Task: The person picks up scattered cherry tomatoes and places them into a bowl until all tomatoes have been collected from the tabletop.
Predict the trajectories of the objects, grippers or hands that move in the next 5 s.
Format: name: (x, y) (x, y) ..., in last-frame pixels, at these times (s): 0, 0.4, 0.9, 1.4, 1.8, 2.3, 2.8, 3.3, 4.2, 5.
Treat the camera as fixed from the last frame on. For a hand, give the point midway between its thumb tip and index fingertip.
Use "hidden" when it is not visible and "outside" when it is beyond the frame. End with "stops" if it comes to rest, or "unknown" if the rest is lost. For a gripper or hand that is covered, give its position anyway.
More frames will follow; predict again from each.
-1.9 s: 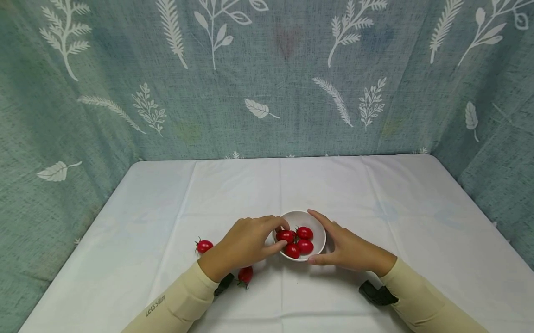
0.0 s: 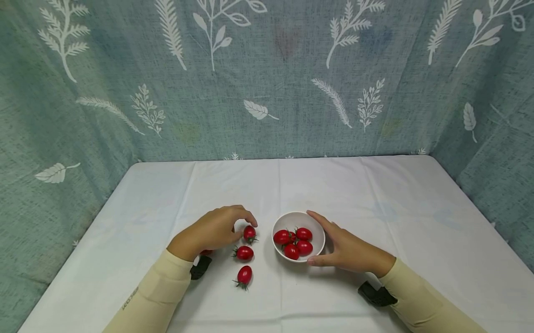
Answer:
red cherry tomato: (249, 233) (250, 232) (252, 232) (255, 227) (259, 223) (266, 224) (277, 223) (285, 222) (296, 230) (297, 233)
left hand: (238, 231) (242, 236) (244, 236) (247, 231) (251, 228) (259, 226) (271, 226) (278, 225) (289, 231) (271, 223)

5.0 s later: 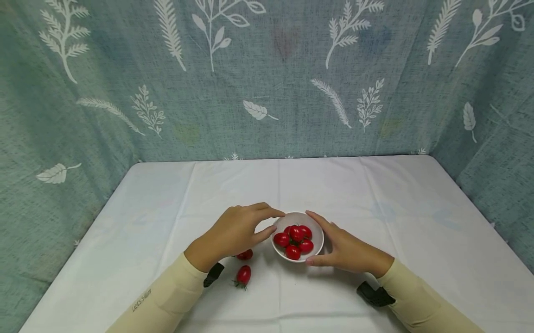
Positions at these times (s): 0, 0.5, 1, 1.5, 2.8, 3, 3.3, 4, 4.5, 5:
red cherry tomato: (202, 246) (202, 246) (202, 246) (202, 246) (204, 247) (204, 244) (208, 243) (226, 237) (239, 231) (253, 231)
left hand: (270, 223) (240, 224) (221, 231) (206, 243) (197, 251) (198, 248) (200, 246) (218, 240) (231, 233) (245, 232)

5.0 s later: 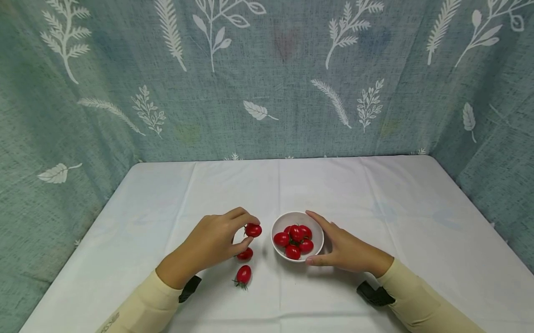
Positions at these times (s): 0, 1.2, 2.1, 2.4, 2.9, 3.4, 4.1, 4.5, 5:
red cherry tomato: (253, 230) (280, 238) (288, 244) (290, 244) (289, 246) stops
left hand: (245, 232) (273, 240) (280, 244) (280, 244) (278, 242) (260, 235) (239, 245) (237, 251) (236, 255)

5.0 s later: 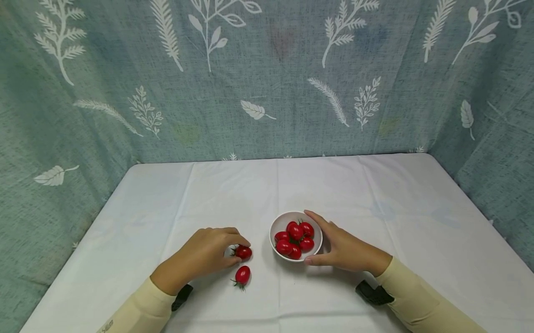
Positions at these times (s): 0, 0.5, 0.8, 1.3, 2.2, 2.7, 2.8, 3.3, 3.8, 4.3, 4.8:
red cherry tomato: (244, 252) (244, 248) (250, 242) (263, 232) (282, 231) (282, 232) (281, 231) (280, 228) (279, 226) stops
left hand: (235, 255) (236, 251) (242, 244) (256, 234) (273, 233) (273, 232) (273, 231) (273, 229) (271, 228) (260, 232) (251, 251)

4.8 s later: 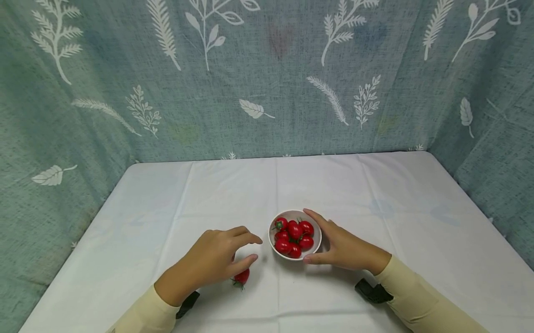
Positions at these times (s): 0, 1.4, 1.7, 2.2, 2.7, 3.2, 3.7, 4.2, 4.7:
red cherry tomato: (242, 276) (239, 268) (240, 267) (246, 257) (255, 243) (267, 235) (275, 234) stops
left hand: (249, 250) (234, 271) (234, 270) (238, 258) (247, 245) (260, 237) (269, 233) stops

